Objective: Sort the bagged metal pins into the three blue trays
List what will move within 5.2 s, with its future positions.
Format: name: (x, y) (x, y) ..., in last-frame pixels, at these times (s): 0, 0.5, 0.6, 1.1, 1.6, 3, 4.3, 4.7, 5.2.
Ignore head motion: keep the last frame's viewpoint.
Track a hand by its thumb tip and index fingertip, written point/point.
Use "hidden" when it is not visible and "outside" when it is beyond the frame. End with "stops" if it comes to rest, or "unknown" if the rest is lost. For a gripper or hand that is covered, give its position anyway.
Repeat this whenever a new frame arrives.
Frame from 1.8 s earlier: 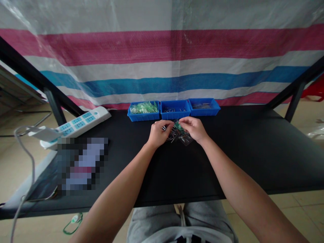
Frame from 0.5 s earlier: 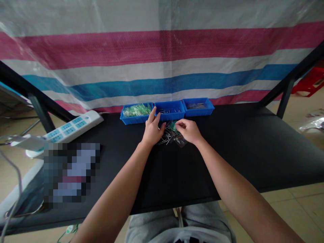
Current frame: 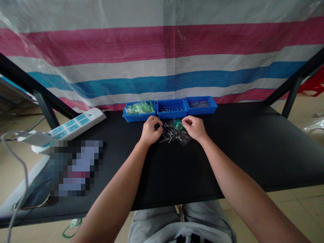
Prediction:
left hand: (159, 128)/(163, 126) (168, 131)/(170, 131) (168, 131)/(169, 132) (169, 132)/(169, 132) (168, 131)/(169, 133) (167, 128)/(168, 128) (170, 128)/(171, 128) (171, 124)/(170, 122) (167, 122)/(165, 112)
right hand: (183, 122)/(181, 123) (182, 123)/(180, 125) (182, 123)/(180, 125) (177, 129)/(177, 131) (170, 140)/(173, 138) (174, 132)/(173, 133) (175, 128)/(175, 129) (177, 123)/(177, 121) (180, 124)/(179, 122)

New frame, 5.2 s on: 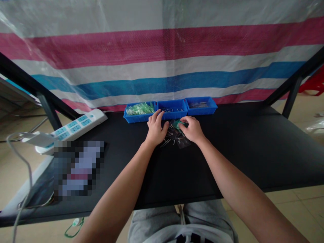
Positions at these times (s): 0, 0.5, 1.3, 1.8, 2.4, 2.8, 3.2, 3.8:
left hand: (167, 123)/(165, 112) (161, 126)/(165, 125) (163, 127)/(166, 126) (164, 124)/(165, 120) (169, 124)/(170, 128) (169, 126)/(169, 120) (170, 127)/(170, 128) (168, 125)/(167, 112)
right hand: (180, 124)/(179, 122) (171, 134)/(170, 136) (171, 134)/(170, 136) (172, 131)/(171, 133) (175, 125)/(174, 126) stops

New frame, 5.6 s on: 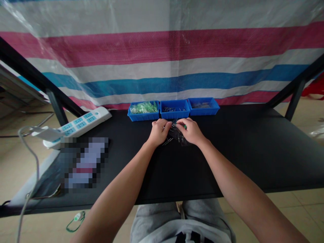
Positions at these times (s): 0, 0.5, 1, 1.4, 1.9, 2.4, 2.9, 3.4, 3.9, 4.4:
bunch of metal pins: (165, 128) (165, 127) (168, 131) (168, 130) (163, 125) (162, 125) (161, 125) (165, 127) (168, 129) (172, 132)
left hand: (171, 122)/(170, 130) (172, 126)/(173, 125) (177, 131)/(178, 131) (176, 130)/(179, 129) (167, 123)/(169, 122) (163, 124)/(167, 121) (163, 126)/(166, 122) (173, 148)/(171, 120) (176, 133)/(170, 120) (180, 131)/(179, 127)
right hand: (177, 125)/(176, 126) (178, 125)/(176, 127) (178, 125)/(174, 122) (178, 128)/(171, 123) (181, 127)/(180, 111) (182, 125)/(182, 112) (183, 126)/(183, 129) (185, 133)/(187, 134) (184, 133)/(185, 134) (180, 126)/(181, 130)

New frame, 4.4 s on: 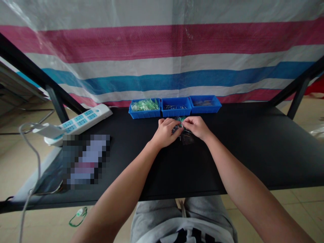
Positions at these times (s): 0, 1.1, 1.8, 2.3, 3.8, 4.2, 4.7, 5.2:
bunch of metal pins: (174, 129) (168, 126) (166, 124) (164, 123) (167, 125) stops
left hand: (181, 128)/(180, 125) (175, 123)/(175, 125) (170, 122)/(170, 117) (167, 122)/(168, 119) (176, 122)/(175, 126) (175, 122)/(174, 123) stops
right hand: (181, 123)/(183, 127) (181, 124)/(182, 121) (185, 122)/(184, 105) (188, 118)/(187, 113) (178, 124)/(178, 122) (182, 121)/(182, 125) (180, 123)/(180, 123) (181, 124)/(183, 125)

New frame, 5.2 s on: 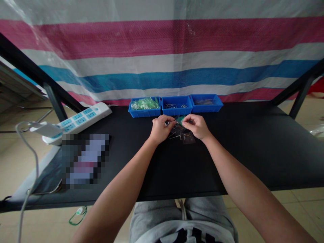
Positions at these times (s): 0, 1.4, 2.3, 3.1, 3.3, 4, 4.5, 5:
small clear plastic bag: (188, 138) (188, 138) (186, 135) (178, 124) (178, 124) (196, 104) (205, 102) (205, 102)
left hand: (174, 121)/(173, 122) (164, 123)/(169, 119) (171, 122)/(172, 121) (173, 123)/(176, 126) (175, 123)/(176, 121) (172, 121)/(170, 113) (168, 121)/(169, 116) (166, 123)/(170, 118)
right hand: (182, 123)/(183, 125) (184, 126)/(183, 126) (184, 134)/(188, 131) (178, 126)/(179, 126) (178, 123)/(178, 119) (197, 111)/(197, 104) (196, 112)/(196, 111) (185, 123)/(184, 122)

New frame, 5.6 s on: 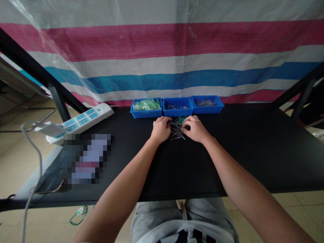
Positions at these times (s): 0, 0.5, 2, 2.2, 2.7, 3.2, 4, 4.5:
small clear plastic bag: (180, 130) (181, 131) (178, 120) (178, 122) (205, 104) stops
bunch of metal pins: (168, 124) (169, 125) (167, 125) (167, 125) (164, 121) (163, 122) (159, 119) (167, 125)
left hand: (167, 125)/(172, 121) (169, 125)/(173, 123) (176, 122)/(174, 114) (176, 122)/(174, 114) (168, 120)/(167, 113) (165, 121)/(169, 118) (161, 118)/(164, 115) (173, 122)/(174, 123)
right hand: (181, 129)/(182, 130) (181, 130)/(183, 130) (181, 123)/(181, 116) (182, 124)/(181, 124) (202, 111)/(204, 101) (191, 119)/(189, 118) (163, 140)/(164, 142) (179, 126)/(179, 128)

